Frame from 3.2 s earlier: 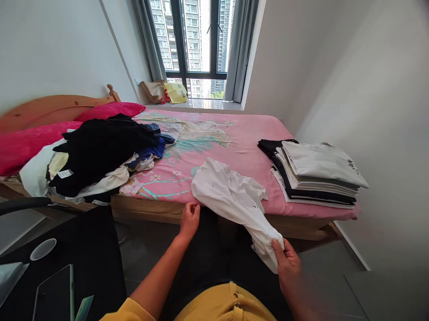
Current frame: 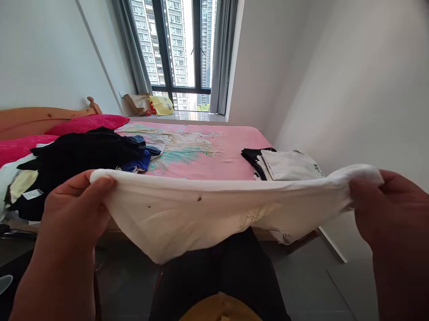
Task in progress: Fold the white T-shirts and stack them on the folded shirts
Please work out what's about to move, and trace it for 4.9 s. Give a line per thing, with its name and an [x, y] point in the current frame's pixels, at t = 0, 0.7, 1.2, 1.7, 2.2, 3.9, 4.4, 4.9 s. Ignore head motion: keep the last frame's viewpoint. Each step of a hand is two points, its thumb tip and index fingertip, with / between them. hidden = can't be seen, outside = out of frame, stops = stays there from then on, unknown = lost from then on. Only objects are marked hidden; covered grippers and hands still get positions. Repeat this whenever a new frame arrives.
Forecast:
white T-shirt with blue logo: [218, 210] [218, 231] [210, 237] [219, 241] [209, 184] [209, 187] stops
left hand: [122, 176]/[120, 172] [140, 193]/[138, 185] unknown
right hand: [339, 181]/[344, 172] [305, 188]/[297, 182] [354, 213]/[349, 205] [312, 152]/[309, 152] [253, 188]/[253, 184] [259, 211]/[257, 214] [255, 217]/[254, 218] [242, 223]/[241, 220]

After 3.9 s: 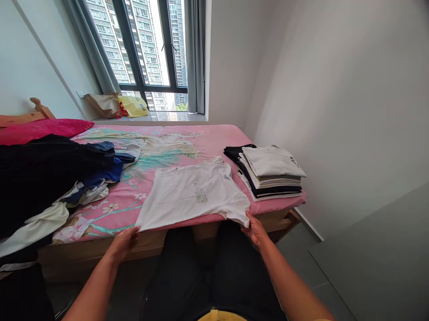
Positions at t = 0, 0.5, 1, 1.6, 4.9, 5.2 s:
left hand: [141, 227]/[136, 231] [141, 227]/[139, 230] [142, 230]/[140, 232] [143, 226]/[140, 228] [146, 222]/[144, 228] [140, 216]/[144, 224]
right hand: [245, 212]/[243, 214] [242, 218]/[241, 219] [229, 227]/[228, 223] [224, 214]/[224, 216] [193, 204]/[198, 214] [181, 197]/[182, 191]

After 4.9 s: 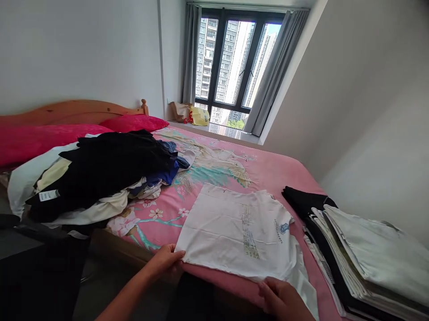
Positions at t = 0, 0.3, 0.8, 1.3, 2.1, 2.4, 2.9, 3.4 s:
white T-shirt with blue logo: [238, 232] [235, 228] [234, 230] [236, 229] [235, 231] [234, 226] [239, 224] [249, 229]
left hand: [187, 251]/[182, 255] [184, 239]/[183, 250] [204, 197]/[205, 202] [212, 180]/[211, 181] [202, 219]/[200, 222] [196, 236]/[191, 239] [195, 237]/[188, 239] unknown
right hand: [253, 268]/[253, 284] [228, 234]/[229, 224] [228, 236]/[229, 223] [228, 234]/[229, 221] [229, 234]/[231, 221] [230, 231]/[232, 222] [318, 289]/[320, 290] outside/[329, 320]

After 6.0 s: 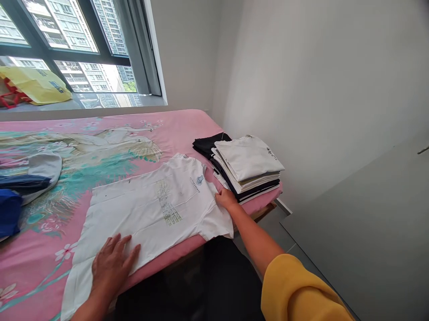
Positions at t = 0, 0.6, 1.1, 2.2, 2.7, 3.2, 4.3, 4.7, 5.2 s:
white T-shirt with blue logo: [153, 214] [155, 213] [157, 216] [172, 212] [154, 223] [136, 223] stops
left hand: [135, 247]/[130, 234] [135, 255]/[127, 238] [77, 289]/[68, 298] unknown
right hand: [218, 192]/[220, 192] [205, 207]/[204, 197] [223, 219]/[227, 207] [96, 200]/[101, 196] [69, 191]/[70, 189] [76, 252]/[70, 240] [185, 207]/[186, 195] [187, 220]/[186, 208] [222, 242]/[223, 233]

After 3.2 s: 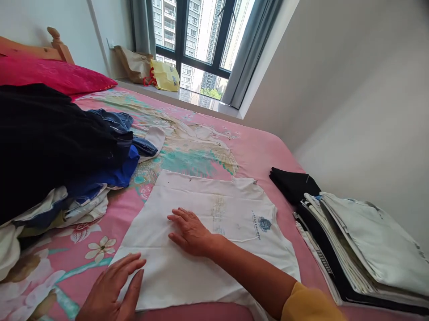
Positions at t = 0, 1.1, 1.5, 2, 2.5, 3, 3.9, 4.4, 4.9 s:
white T-shirt with blue logo: [209, 230] [209, 230] [209, 230] [209, 230] [214, 230] [217, 237] [222, 244] [219, 227] [215, 228]
left hand: [150, 272]/[155, 253] [169, 254]/[165, 229] [173, 254]/[167, 231] outside/[126, 299] [112, 319]/[123, 295] [98, 319]/[112, 297] [110, 284]/[113, 268] unknown
right hand: [172, 235]/[169, 217] [272, 249]/[271, 231] [286, 278]/[280, 255] outside outside outside [342, 302]/[330, 308] [318, 272]/[310, 269] [314, 281]/[308, 274]

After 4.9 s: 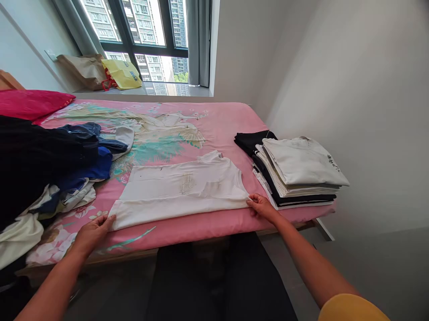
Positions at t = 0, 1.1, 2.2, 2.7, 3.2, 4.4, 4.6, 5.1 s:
white T-shirt with blue logo: [183, 191] [185, 198] [189, 200] [187, 202] [186, 202] [190, 204] stops
left hand: [115, 216]/[111, 218] [221, 194]/[218, 188] [229, 223]/[231, 210] [221, 230]/[221, 211] [222, 231]/[221, 212] [109, 241]/[106, 230] [141, 237]/[147, 225] [126, 226]/[127, 223]
right hand: [246, 200]/[247, 199] [259, 212]/[256, 209] [238, 227]/[240, 210] [262, 214]/[264, 211] [265, 216]/[263, 215] [235, 227]/[232, 212] [229, 234]/[224, 220] [220, 242]/[212, 233]

